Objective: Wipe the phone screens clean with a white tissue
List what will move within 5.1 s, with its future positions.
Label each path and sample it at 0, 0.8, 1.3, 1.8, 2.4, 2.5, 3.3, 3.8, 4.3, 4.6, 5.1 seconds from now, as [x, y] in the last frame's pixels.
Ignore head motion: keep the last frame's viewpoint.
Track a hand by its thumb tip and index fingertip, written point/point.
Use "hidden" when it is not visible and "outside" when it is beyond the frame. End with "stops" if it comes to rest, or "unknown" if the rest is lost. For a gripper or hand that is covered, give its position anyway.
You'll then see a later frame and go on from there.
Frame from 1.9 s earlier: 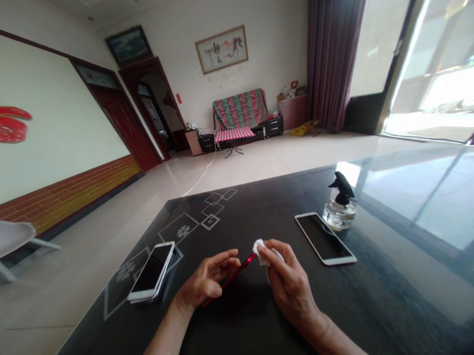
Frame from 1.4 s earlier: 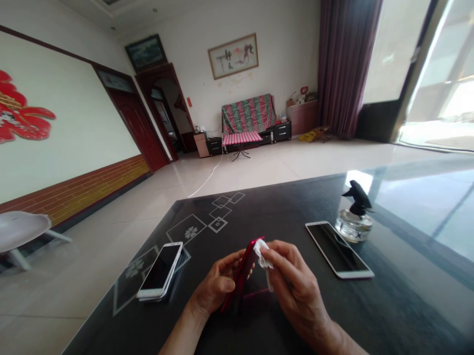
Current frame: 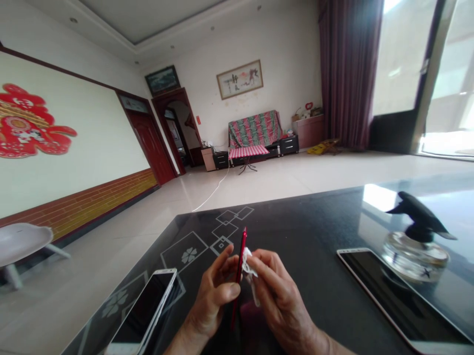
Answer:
red smartphone: [239, 274] [245, 291] [240, 287] [242, 282] [246, 281] [241, 278] [244, 281] [235, 278] [238, 267] [241, 285] [248, 328]
white tissue: [247, 263] [254, 250] [243, 271] [248, 264] [254, 254] [247, 268] [251, 261] [242, 269] [273, 234] [267, 242] [265, 252]
left hand: [236, 287]/[234, 249] [242, 300]/[244, 258] [235, 291]/[240, 256] [239, 293]/[233, 251] [244, 293]/[231, 249] [240, 288]/[228, 247] [241, 292]/[234, 250] [231, 281]/[231, 247] [240, 286]/[227, 246] [240, 304]/[235, 258] [248, 317]/[233, 271]
right hand: [257, 275]/[243, 259] [264, 262]/[250, 246] [256, 281]/[240, 264] [259, 275]/[245, 257] [261, 269]/[249, 249] [257, 278]/[243, 260] [260, 273]/[247, 255] [255, 279]/[240, 262] [277, 243]/[269, 230] [271, 252]/[263, 238] [271, 256]/[263, 247]

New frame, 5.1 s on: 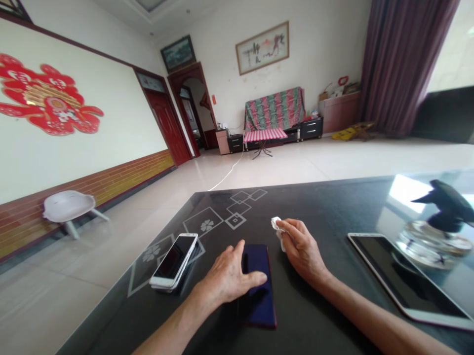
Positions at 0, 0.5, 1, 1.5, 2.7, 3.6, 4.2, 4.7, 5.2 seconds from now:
red smartphone: [257, 282] [272, 298] [267, 285] [252, 274] [238, 245] [241, 246] [240, 247] [232, 250] [240, 247]
white tissue: [277, 227] [280, 224] [282, 223] [281, 223] [261, 239] [264, 233] [265, 233] [258, 233] [263, 233]
left hand: [258, 274]/[246, 240] [249, 305]/[293, 278] [258, 305]/[280, 264] [253, 294]/[268, 252] [239, 258]/[244, 225] [239, 261]/[249, 228] [240, 260]/[249, 229] [236, 250]/[247, 226] [240, 260]/[246, 226]
right hand: [283, 231]/[276, 223] [286, 229]/[278, 222] [288, 228]/[281, 221] [287, 228]/[279, 221] [269, 245]/[257, 239] [271, 239]/[260, 229] [271, 238]/[260, 228] [266, 242]/[254, 228] [271, 239]/[259, 230]

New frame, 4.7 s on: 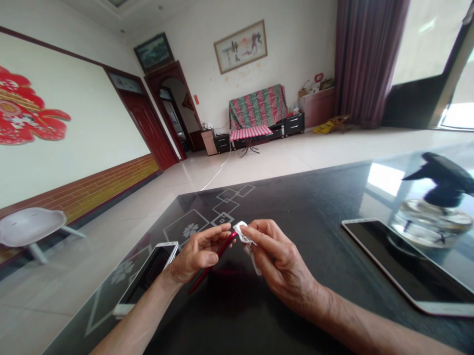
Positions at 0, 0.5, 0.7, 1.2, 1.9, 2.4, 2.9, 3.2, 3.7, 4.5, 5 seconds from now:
red smartphone: [215, 258] [225, 252] [224, 250] [230, 253] [223, 247] [224, 251] [226, 250] [234, 258] [222, 245] [240, 283] [250, 299]
white tissue: [243, 234] [250, 233] [248, 235] [253, 232] [250, 234] [248, 237] [246, 241] [254, 230] [248, 239] [267, 224] [264, 226]
left hand: [218, 258]/[232, 226] [226, 269]/[231, 226] [226, 264]/[228, 224] [230, 271]/[232, 227] [224, 264]/[228, 225] [224, 267]/[230, 226] [225, 266]/[229, 226] [232, 279]/[237, 230] [223, 262]/[227, 223] [242, 310]/[258, 252] [226, 297]/[255, 257]
right hand: [254, 243]/[237, 228] [259, 239]/[245, 229] [257, 245]/[242, 233] [260, 242]/[246, 229] [260, 242]/[247, 231] [259, 246]/[244, 235] [256, 249]/[241, 237] [261, 239]/[249, 227] [256, 248]/[244, 238] [272, 227]/[263, 218] [270, 229]/[261, 220]

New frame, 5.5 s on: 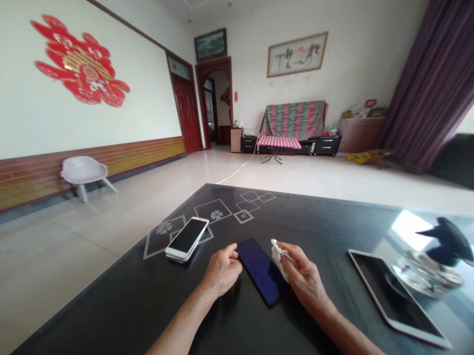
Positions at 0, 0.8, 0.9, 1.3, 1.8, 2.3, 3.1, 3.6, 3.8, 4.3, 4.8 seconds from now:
white tissue: [276, 251] [286, 257] [287, 255] [291, 255] [288, 256] [276, 243] [273, 242] [281, 284] [281, 291] [260, 296] [277, 299]
left hand: [235, 265]/[237, 246] [245, 265]/[255, 255] [244, 265]/[255, 255] [245, 263]/[254, 254] [247, 257]/[253, 252] stops
right hand: [283, 254]/[275, 245] [293, 264]/[287, 255] [294, 263]/[287, 254] [297, 263]/[291, 253] [295, 264]/[285, 257] [286, 248]/[275, 244] [286, 248]/[272, 245] [299, 292]/[280, 285] [300, 305]/[281, 294] [266, 316]/[253, 305] [289, 310]/[273, 306]

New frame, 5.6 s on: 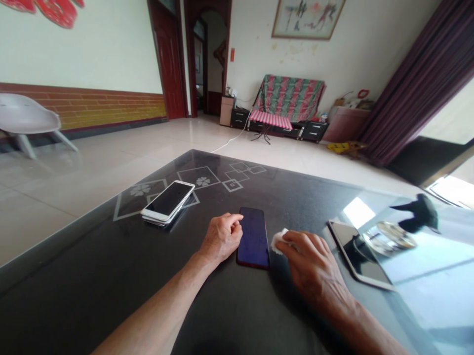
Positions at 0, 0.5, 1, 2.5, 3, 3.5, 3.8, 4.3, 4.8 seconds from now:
white tissue: [278, 241] [280, 234] [274, 231] [264, 205] [276, 205] [278, 203] [268, 207] [274, 203] [266, 212]
right hand: [291, 251]/[273, 246] [292, 242]/[275, 236] [290, 239]/[274, 233] [275, 210]/[262, 209] [286, 211]/[273, 208] [285, 209]/[273, 206] [276, 211]/[263, 211] [284, 209]/[271, 206] [278, 214]/[263, 216]

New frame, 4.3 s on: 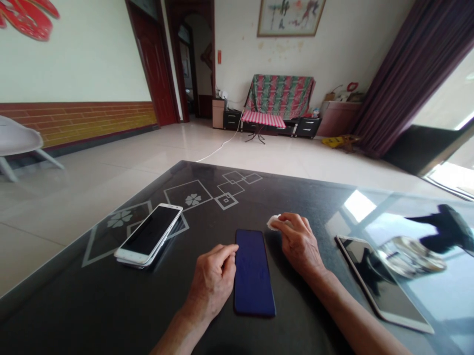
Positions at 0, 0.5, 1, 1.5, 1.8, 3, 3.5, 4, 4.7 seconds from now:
white tissue: [273, 222] [265, 234] [267, 235] [260, 237] [260, 237] [263, 239] [260, 240] [261, 241] [283, 237]
right hand: [286, 229]/[271, 225] [279, 237]/[262, 240] [282, 239]/[267, 244] [274, 241]/[259, 245] [275, 241]/[259, 245] [276, 240]/[263, 247] [269, 237]/[261, 249] [270, 238]/[262, 249] [294, 237]/[282, 238]

